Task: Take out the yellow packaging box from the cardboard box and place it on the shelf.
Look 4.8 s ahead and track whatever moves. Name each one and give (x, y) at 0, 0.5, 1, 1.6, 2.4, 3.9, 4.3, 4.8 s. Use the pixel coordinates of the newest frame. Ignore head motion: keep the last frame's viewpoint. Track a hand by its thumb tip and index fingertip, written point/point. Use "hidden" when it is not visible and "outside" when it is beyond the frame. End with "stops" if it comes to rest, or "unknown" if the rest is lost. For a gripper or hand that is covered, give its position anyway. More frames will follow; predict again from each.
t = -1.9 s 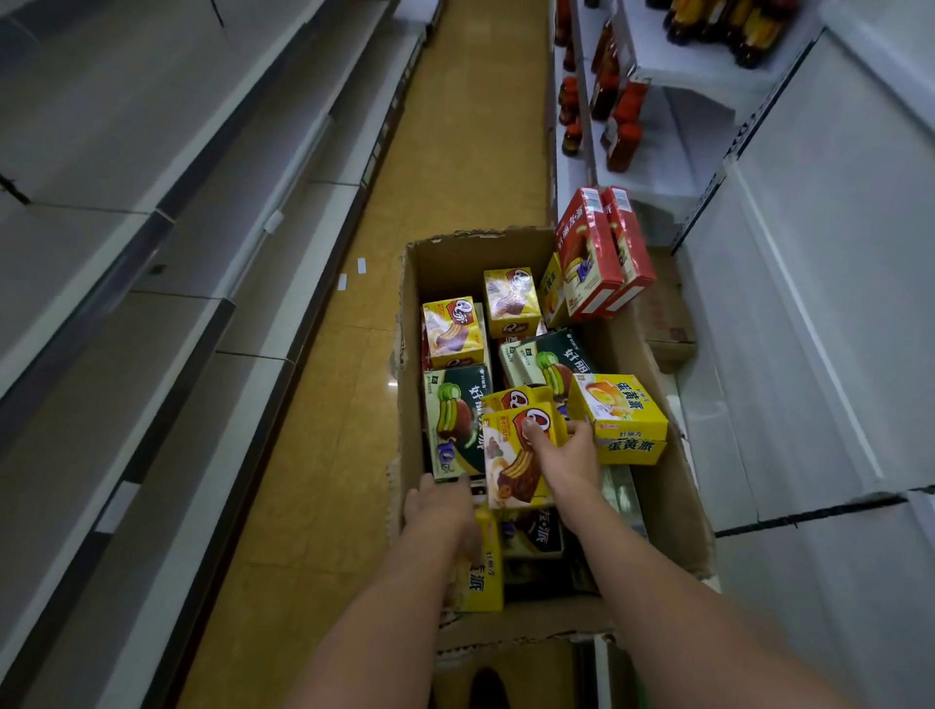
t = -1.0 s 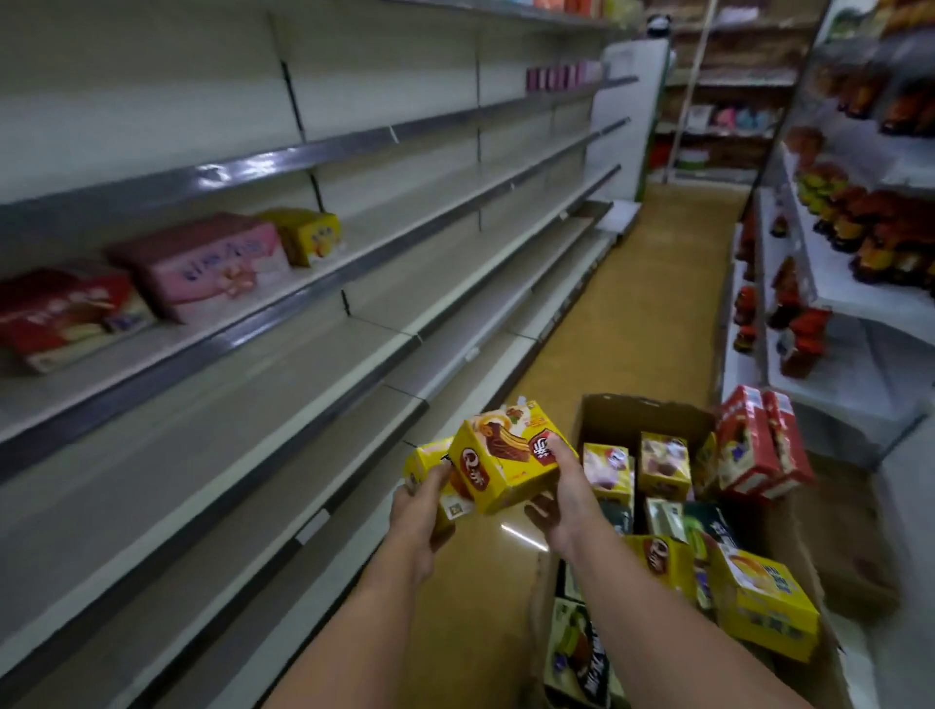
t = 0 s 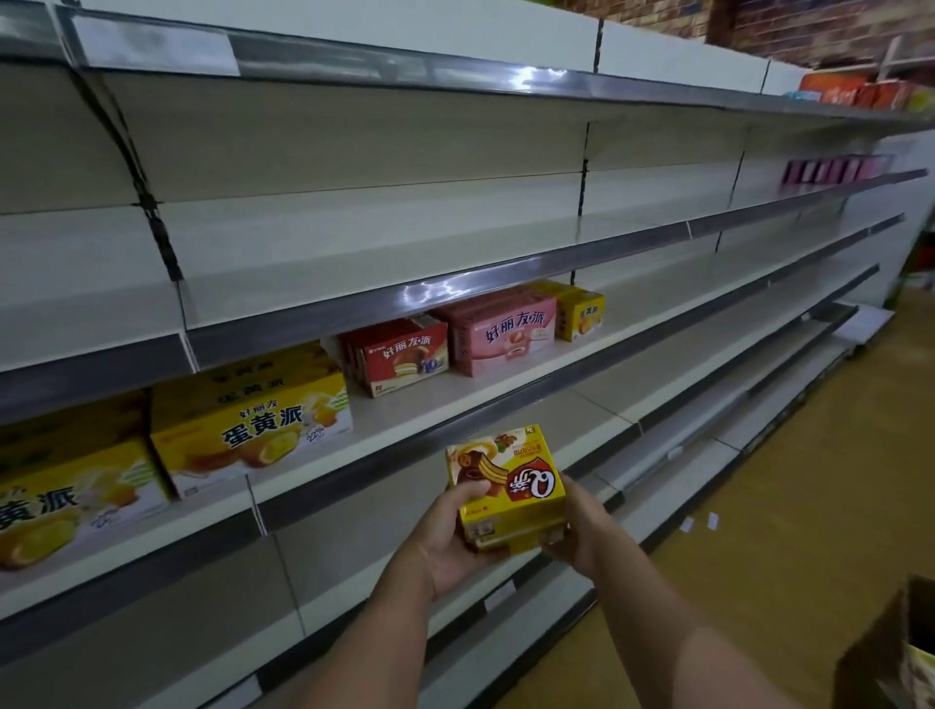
yellow Q-pie chocolate cake box: (505, 482) (531, 399) (546, 364) (559, 327) (586, 337) (622, 299) (603, 303) (589, 287)
yellow egg-yolk pie box: (523, 538) (570, 426) (612, 361) (619, 312) (614, 316) (600, 325) stops
left hand: (497, 492)/(509, 489) (528, 391)/(538, 397) (546, 347)/(541, 351) (567, 319)/(569, 321) (603, 327)/(601, 314) (649, 292)/(629, 280) (624, 300)/(603, 298) (609, 294)/(595, 291)
right hand: (545, 477)/(532, 500) (600, 404)/(585, 425) (637, 350)/(625, 373) (622, 304)/(621, 322) (617, 325)/(605, 309) (657, 293)/(644, 290) (642, 291)/(637, 287) (622, 285)/(621, 280)

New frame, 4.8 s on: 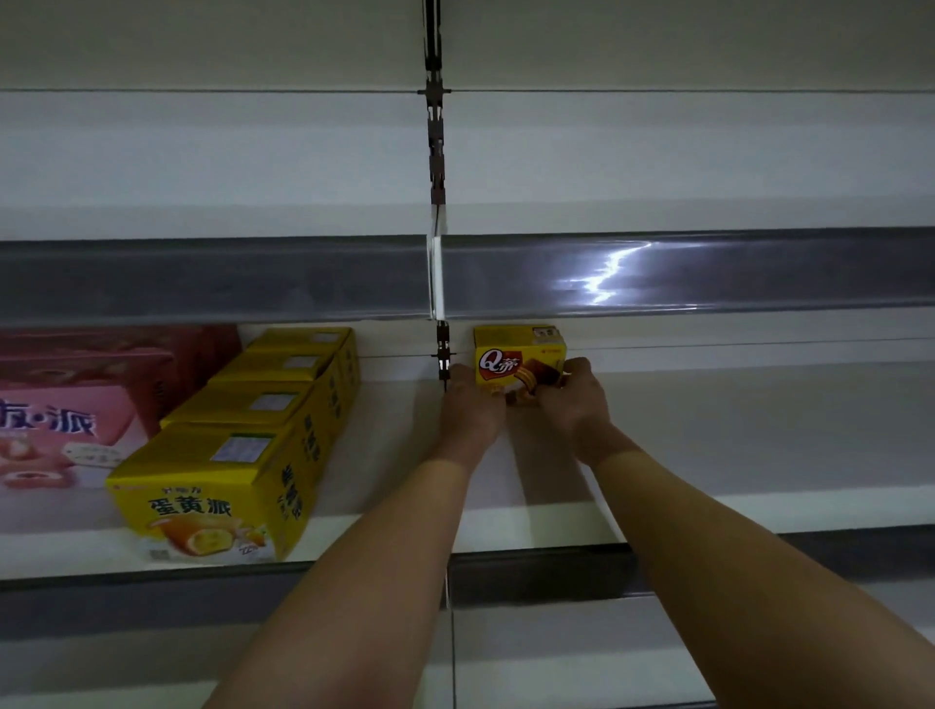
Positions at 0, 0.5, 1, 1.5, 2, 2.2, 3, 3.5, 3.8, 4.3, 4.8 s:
yellow egg-yolk pie box: (212, 493) (212, 493) (229, 488) (383, 433) (434, 438) (437, 419) (400, 376) (392, 358) (381, 378) stops
yellow egg-yolk pie box: (251, 411) (251, 411) (251, 411) (251, 411) (289, 455) (254, 450) (286, 432) (282, 431) (263, 430) (264, 425) (259, 433)
left hand: (495, 395)/(478, 378) (482, 405)/(488, 404) (121, 475)/(81, 479) (320, 441)/(293, 449) (337, 458)/(353, 449) (283, 467)/(278, 448) (289, 444)/(226, 387) (292, 443)/(189, 395) (251, 429)/(199, 417) (234, 443)/(177, 425) (121, 516)/(90, 522)
right hand: (534, 386)/(557, 372) (521, 395)/(529, 377) (237, 501)/(304, 457) (395, 433)/(440, 404) (438, 442)/(472, 409) (442, 427)/(473, 388) (419, 389)/(461, 365) (370, 399)/(367, 386) (287, 402)/(312, 407) (278, 437)/(316, 398) (348, 440)/(344, 468)

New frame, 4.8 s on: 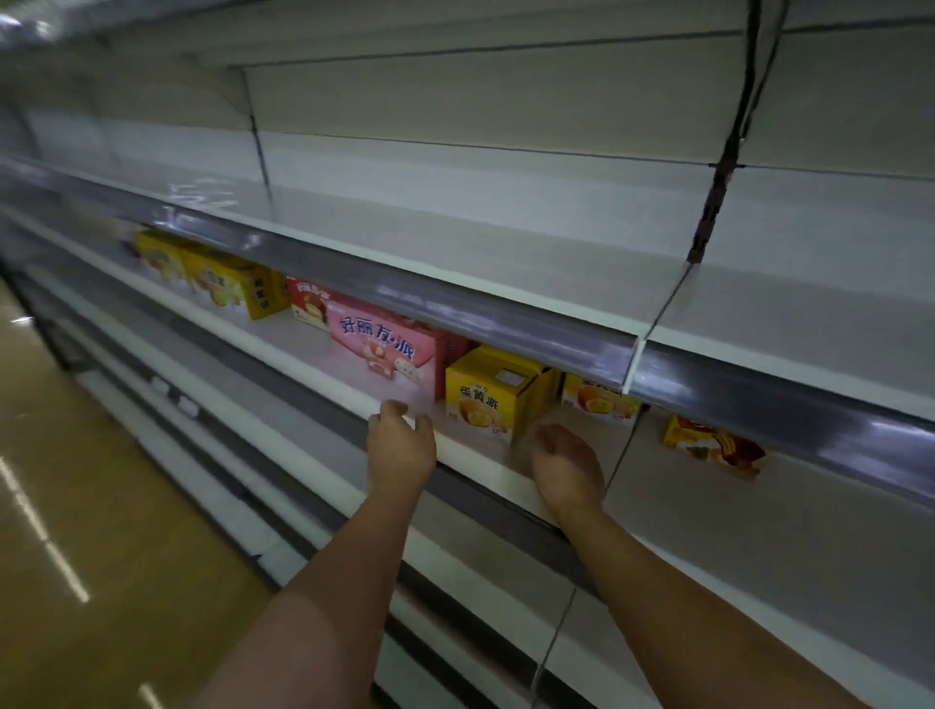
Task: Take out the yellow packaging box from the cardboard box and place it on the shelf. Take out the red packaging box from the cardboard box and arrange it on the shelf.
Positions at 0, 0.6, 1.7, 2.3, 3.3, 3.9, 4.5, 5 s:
pair of red choco pie boxes: hidden hidden hidden hidden hidden outside (235, 547) (215, 398)
left hand: (418, 413)/(404, 408) outside unknown
right hand: (544, 429)/(535, 444) (234, 694)/(255, 665) unknown

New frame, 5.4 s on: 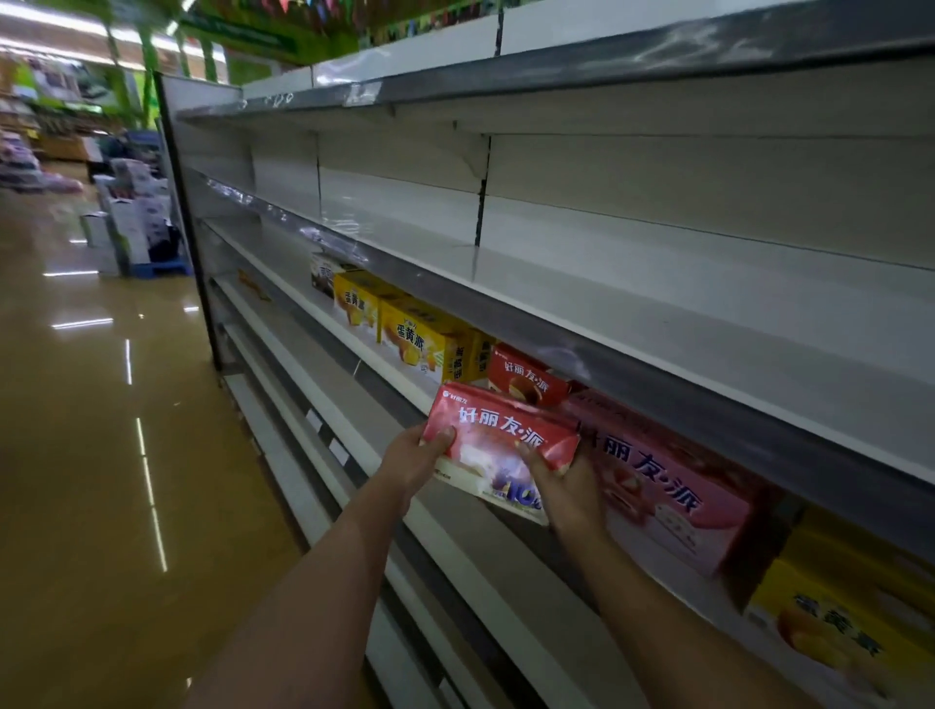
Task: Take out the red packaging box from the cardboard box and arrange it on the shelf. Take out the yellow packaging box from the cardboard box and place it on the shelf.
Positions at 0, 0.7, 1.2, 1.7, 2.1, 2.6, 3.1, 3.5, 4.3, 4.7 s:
pair of red choco pie boxes: (498, 450) (502, 406) (529, 425) (543, 420) (543, 419) (534, 412) stops
left hand: (452, 427)/(452, 433) (464, 385)/(463, 366) (465, 402)/(470, 375) (471, 401)/(479, 367) (478, 393)/(481, 379) (477, 363)/(479, 376) (479, 385)/(495, 389) (411, 552)/(424, 570) outside outside
right hand: (515, 445)/(544, 439) (485, 396)/(530, 388) (491, 407)/(532, 410) (508, 413)/(542, 411) (516, 413)/(543, 418) (499, 401)/(529, 404) (489, 444)/(538, 457) (369, 638)/(402, 698) unknown

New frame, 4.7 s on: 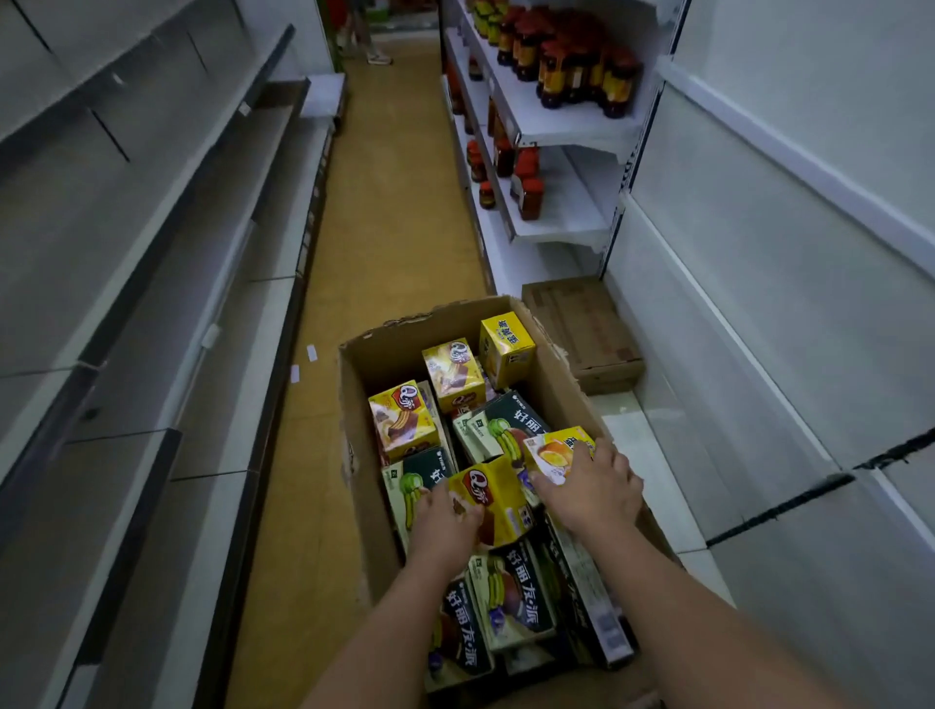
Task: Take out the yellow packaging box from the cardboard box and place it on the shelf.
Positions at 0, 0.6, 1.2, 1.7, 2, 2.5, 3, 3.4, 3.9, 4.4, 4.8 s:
yellow Q-pie chocolate cake box: (489, 501) (476, 500) (490, 509) (370, 513) (227, 555) outside outside outside outside outside outside
yellow egg-yolk pie box: (561, 456) (537, 477) (558, 496) (453, 484) (380, 502) (120, 588) outside outside (36, 247) outside outside
left hand: (478, 498)/(441, 472) (492, 474)/(436, 485) (495, 489)/(459, 502) (374, 485)/(355, 516) (211, 545)/(208, 565) outside outside outside outside outside outside
right hand: (533, 465)/(578, 438) (514, 469)/(568, 456) (552, 488)/(569, 482) (462, 488)/(474, 468) (386, 465)/(416, 437) (99, 545)/(188, 508) outside outside/(19, 387) (9, 223)/(79, 218) outside outside

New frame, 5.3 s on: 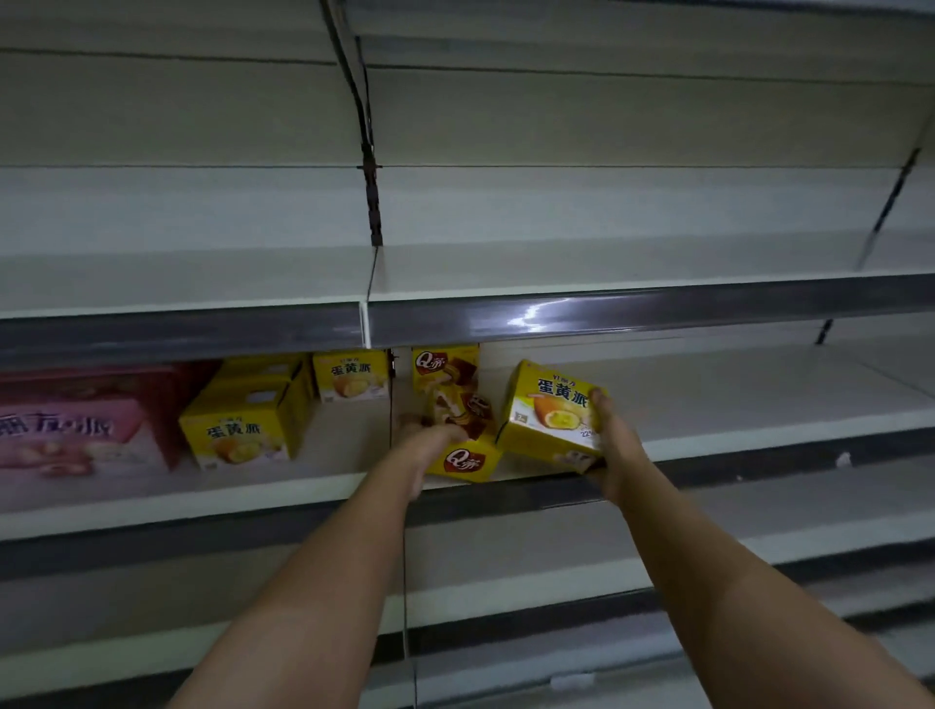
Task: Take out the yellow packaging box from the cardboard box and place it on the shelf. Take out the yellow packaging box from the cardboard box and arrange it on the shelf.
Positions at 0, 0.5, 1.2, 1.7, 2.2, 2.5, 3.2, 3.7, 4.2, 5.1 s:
yellow Q-pie chocolate cake box: (463, 436) (475, 456) (490, 428) (490, 428) (490, 428) (480, 435) (472, 419) (452, 387) (452, 382) (498, 394)
yellow egg-yolk pie box: (554, 415) (507, 401) (356, 412) (354, 387) stops
left hand: (470, 435)/(449, 436) (424, 433)/(428, 429) (332, 426)/(321, 431) (342, 406)/(314, 397) (379, 413)/(361, 412) (457, 412)/(453, 446) (439, 434)/(430, 424) (455, 401)/(421, 378) (436, 398)/(417, 369) outside
right hand: (585, 392)/(570, 412) (541, 374)/(529, 399) (370, 428)/(396, 396) (354, 409)/(361, 397) (420, 372)/(424, 362) (510, 394)/(544, 412) (488, 428)/(518, 394) (472, 402)/(487, 395) (485, 386)/(492, 392) (352, 682)/(340, 660)

